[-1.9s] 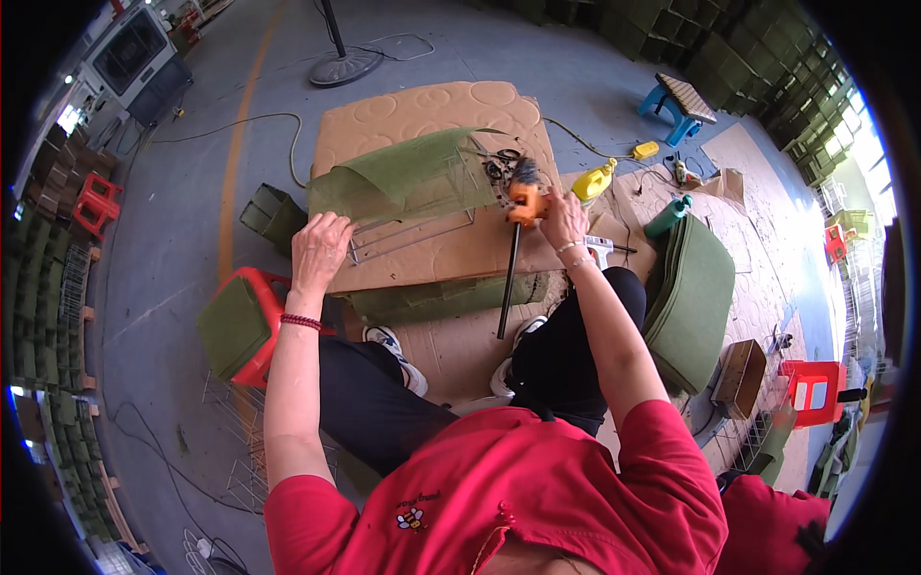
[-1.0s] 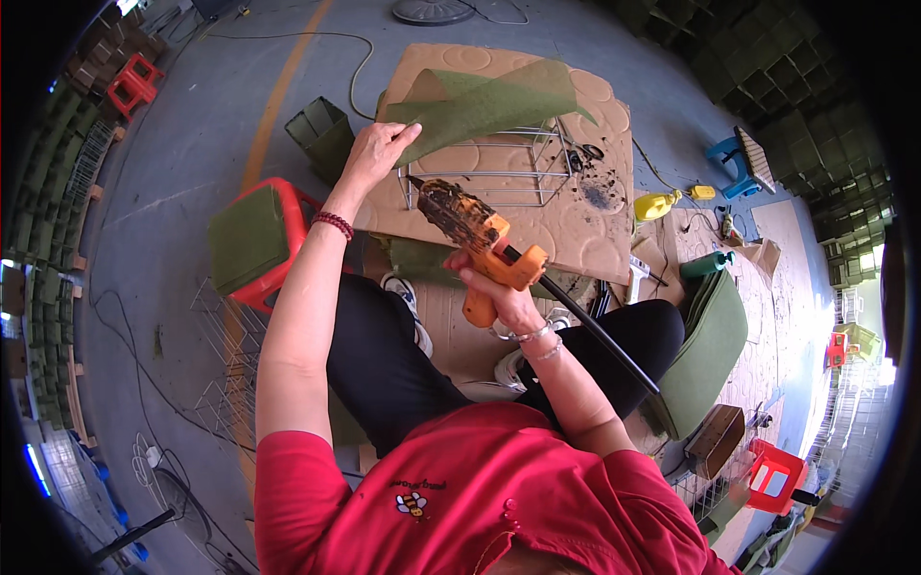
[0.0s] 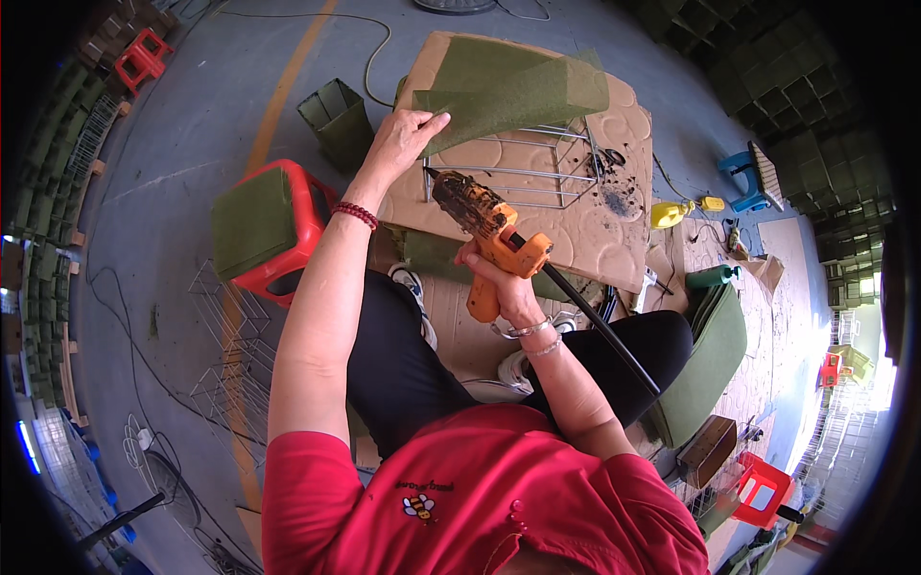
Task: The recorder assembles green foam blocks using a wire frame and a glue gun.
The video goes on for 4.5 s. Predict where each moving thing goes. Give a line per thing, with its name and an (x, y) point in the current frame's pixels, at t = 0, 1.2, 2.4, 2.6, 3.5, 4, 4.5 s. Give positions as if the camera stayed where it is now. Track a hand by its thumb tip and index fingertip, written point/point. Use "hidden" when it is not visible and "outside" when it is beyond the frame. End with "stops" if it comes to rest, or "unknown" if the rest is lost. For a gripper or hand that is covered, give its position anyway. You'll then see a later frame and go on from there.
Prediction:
orange glue gun: (494, 234) (493, 238) (494, 226) (490, 230) (512, 237) (473, 220) (492, 229)
green mesh fabric sheet: (504, 92) (506, 91) (513, 80) (509, 82) (525, 87) (503, 84) (506, 81)
left hand: (449, 115)/(424, 133) (447, 116)/(427, 127) (446, 109)/(414, 127) (443, 111)/(410, 131) (453, 114)/(428, 129) (409, 108)/(405, 108) (436, 106)/(407, 124)
right hand: (467, 259)/(471, 247) (466, 260)/(468, 249) (469, 250)/(472, 242) (467, 255)/(469, 247) (481, 260)/(484, 251) (441, 247)/(447, 243) (464, 251)/(467, 243)

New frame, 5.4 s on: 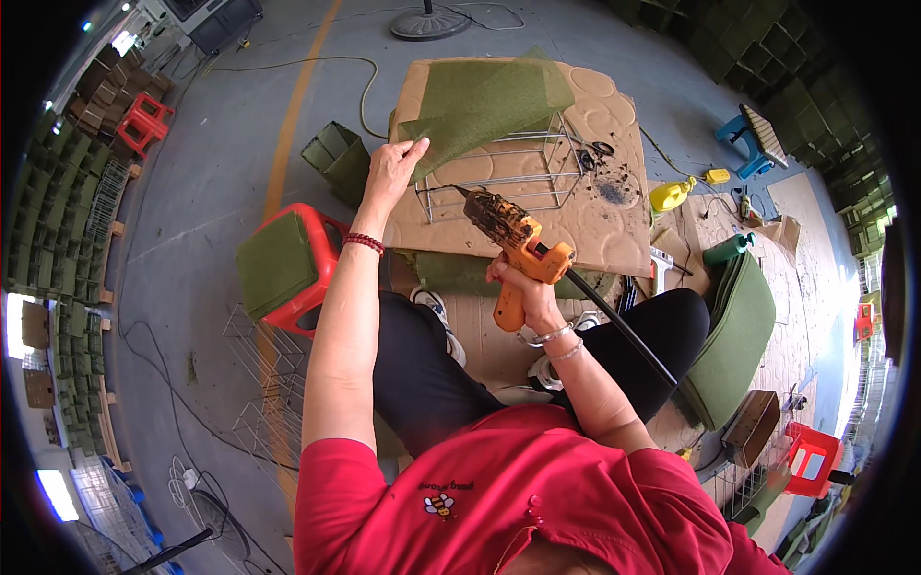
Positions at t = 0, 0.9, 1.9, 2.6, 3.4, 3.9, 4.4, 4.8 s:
orange glue gun: (521, 246) (520, 242) (544, 244) (554, 243) (563, 243) (568, 243) (573, 243) (578, 242)
left hand: (428, 139)/(404, 162) (425, 139)/(402, 161) (423, 138)/(400, 160) (420, 138)/(398, 160) (414, 137)/(392, 159) (412, 136)/(389, 159) stops
right hand: (498, 267)/(500, 260) (499, 265)/(500, 255) (520, 264)/(522, 257) (529, 261)/(532, 254) (539, 262)/(538, 254) (544, 260)/(543, 256) (549, 258)/(548, 255) (551, 257)/(550, 256)

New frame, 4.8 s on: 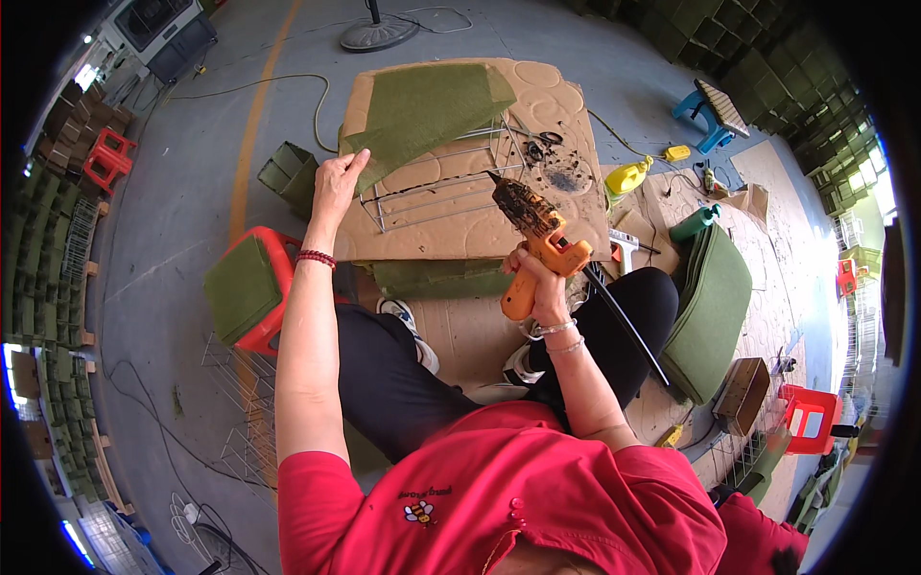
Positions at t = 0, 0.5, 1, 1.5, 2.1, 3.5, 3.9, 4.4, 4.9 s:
orange glue gun: (543, 236) (533, 236) (538, 236) (539, 236) (534, 237) (506, 237) (502, 237) (492, 238) (489, 237)
green mesh fabric sheet: (427, 109) (409, 110) (399, 112) (396, 113) (391, 116) (390, 113) (392, 112) stops
left hand: (367, 150)/(345, 174) (348, 153)/(328, 178) (338, 155)/(318, 179) (336, 156)/(316, 179) (332, 158)/(313, 181) (331, 156)/(311, 180) (332, 156)/(313, 179) (336, 154)/(317, 179) (341, 152)/(326, 175)
right hand: (518, 253)/(517, 252) (510, 251)/(510, 252) (512, 249)/(513, 251) (513, 249)/(513, 251) (508, 249)/(508, 251) (481, 254)/(483, 251) (477, 254)/(479, 252) (468, 259)/(470, 253) (466, 259)/(469, 254)

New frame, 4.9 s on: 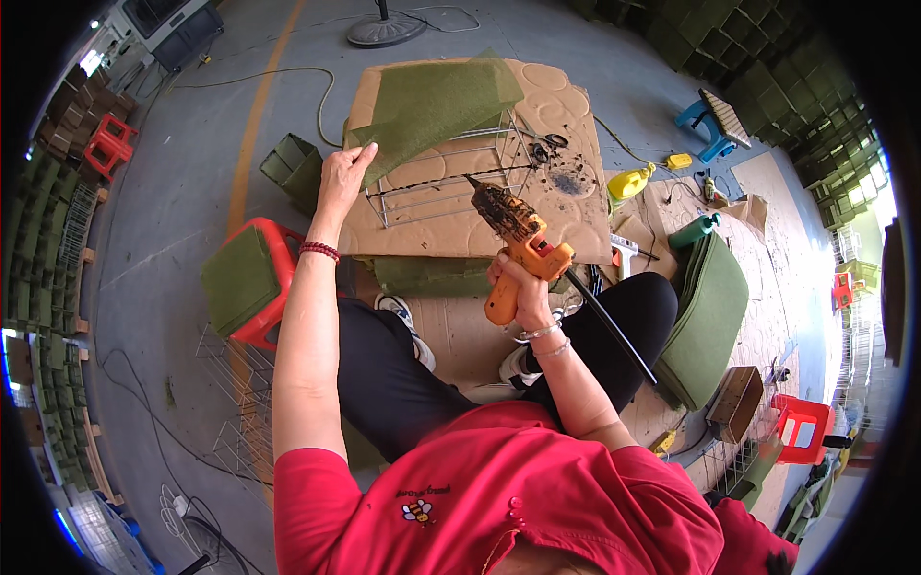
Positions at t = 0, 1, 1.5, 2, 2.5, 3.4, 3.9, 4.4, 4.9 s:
orange glue gun: (522, 237) (517, 236) (491, 239) (475, 242) (476, 240) (479, 237) (483, 236) (489, 241) (582, 244)
green mesh fabric sheet: (436, 106) (451, 105) (465, 102) (471, 106) (475, 107) stops
left hand: (375, 143)/(355, 166) (393, 141)/(373, 164) (406, 140)/(386, 163) (414, 139)/(389, 164) (416, 140)/(391, 165) (420, 141)/(398, 163) (422, 140)/(399, 163) (421, 142)/(399, 162) (419, 140)/(390, 163)
right hand: (500, 259)/(501, 254) (494, 259)/(495, 255) (474, 267)/(473, 260) (456, 271)/(457, 265) (459, 269)/(459, 266) (463, 265)/(463, 261) (469, 266)/(468, 265) (474, 268)/(474, 265) (558, 264)/(558, 257)

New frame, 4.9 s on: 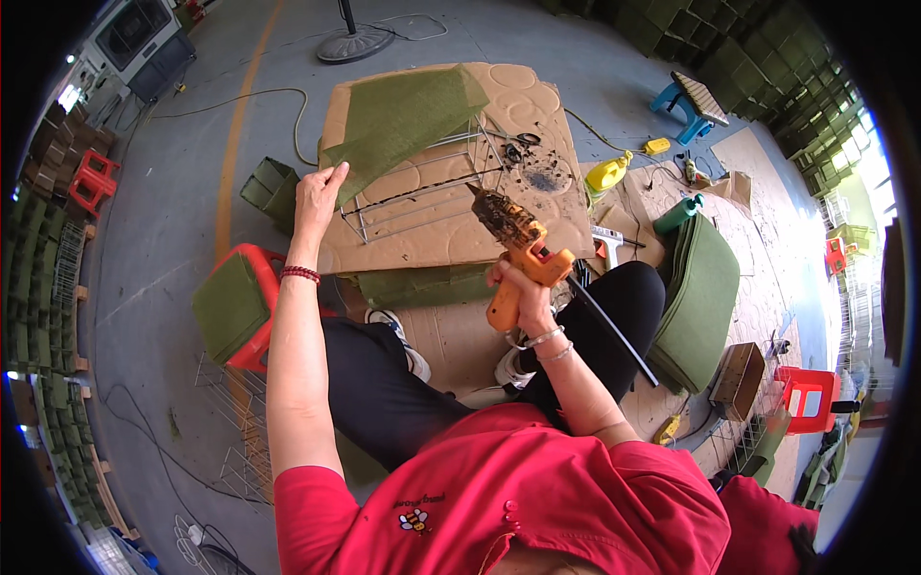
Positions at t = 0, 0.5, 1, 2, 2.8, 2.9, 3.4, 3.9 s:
orange glue gun: (524, 244) (498, 239) (514, 245) (540, 204) stops
green mesh fabric sheet: (403, 121) (402, 117) (398, 121) (409, 139) (416, 156) stops
left hand: (346, 163)/(325, 187) (345, 164)/(323, 189) (344, 164)/(325, 188) (345, 181)/(342, 185) (334, 220)/(343, 206) (334, 221)/(344, 207) (331, 224)/(341, 213) (327, 226)/(331, 221)
right hand: (498, 268)/(499, 261) (476, 262)/(476, 256) (491, 262)/(493, 256) (502, 115)/(500, 148) (501, 144)/(500, 148) (501, 142)/(501, 145) stops

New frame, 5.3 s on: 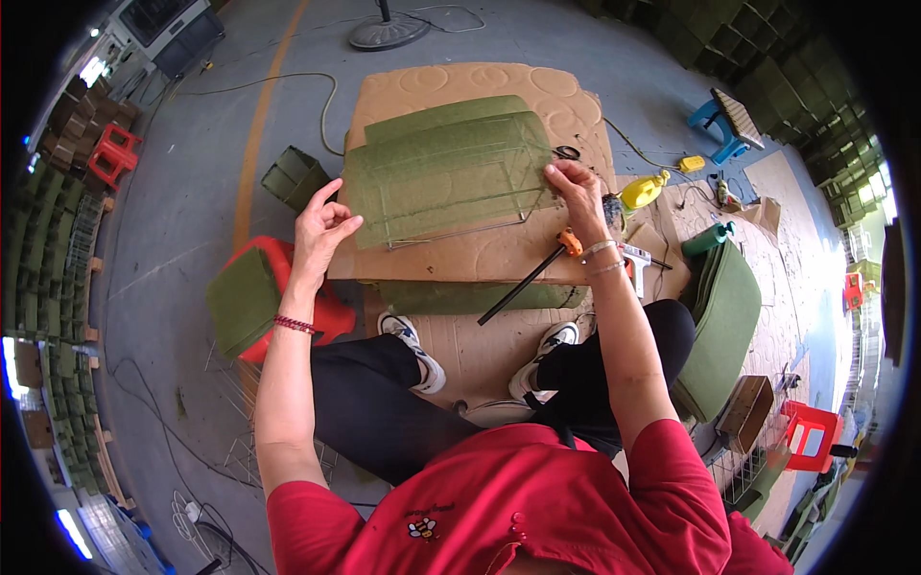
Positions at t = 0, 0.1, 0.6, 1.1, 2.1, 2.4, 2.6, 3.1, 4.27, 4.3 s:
green mesh fabric sheet: (449, 171) (449, 172) (449, 170) (448, 169) (451, 157) (450, 152) (447, 156) (445, 154) (445, 148) (446, 147)
left hand: (362, 221)/(343, 181) (363, 218)/(344, 180) (361, 217)/(344, 179) (353, 213)/(336, 180) (421, 219)/(419, 178) (422, 218)/(418, 174) (430, 213)/(419, 166) (453, 212)/(451, 170) (453, 209)/(452, 162) (451, 209)/(450, 161)
right hand: (550, 166)/(547, 169) (549, 167)/(547, 169) (556, 165)/(554, 167) (447, 262)/(451, 205) (469, 241)/(483, 181) (502, 225)/(524, 168) (499, 231)/(519, 169) (465, 234)/(473, 176) stops

